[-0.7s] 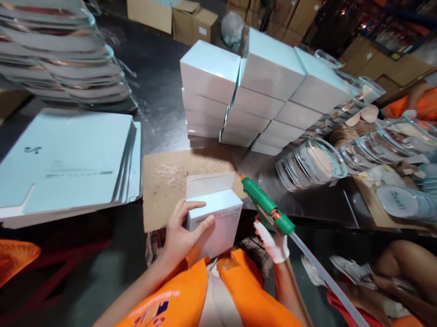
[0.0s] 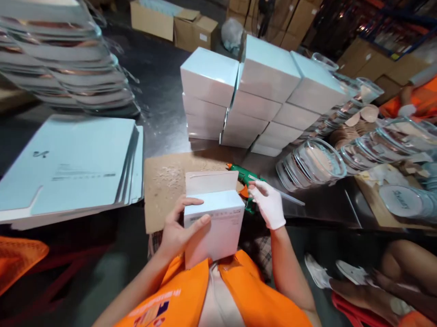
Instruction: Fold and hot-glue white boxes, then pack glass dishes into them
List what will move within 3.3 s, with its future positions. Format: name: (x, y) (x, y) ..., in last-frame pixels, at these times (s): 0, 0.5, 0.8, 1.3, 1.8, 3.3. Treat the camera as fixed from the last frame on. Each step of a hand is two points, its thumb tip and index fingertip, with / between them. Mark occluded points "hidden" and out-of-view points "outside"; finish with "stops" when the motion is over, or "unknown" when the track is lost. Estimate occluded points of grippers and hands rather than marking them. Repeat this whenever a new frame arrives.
white cardboard box: (214, 223) (213, 232) (214, 231) (211, 231) (212, 205) (214, 45)
left hand: (206, 214)/(199, 206) (205, 213)/(195, 202) (206, 212)/(202, 211) (214, 210)/(213, 205) unknown
right hand: (246, 185)/(247, 185) (237, 229)/(225, 208) (231, 214)/(231, 205) (232, 204)/(227, 195) (229, 227)/(222, 233) (217, 60)/(226, 43)

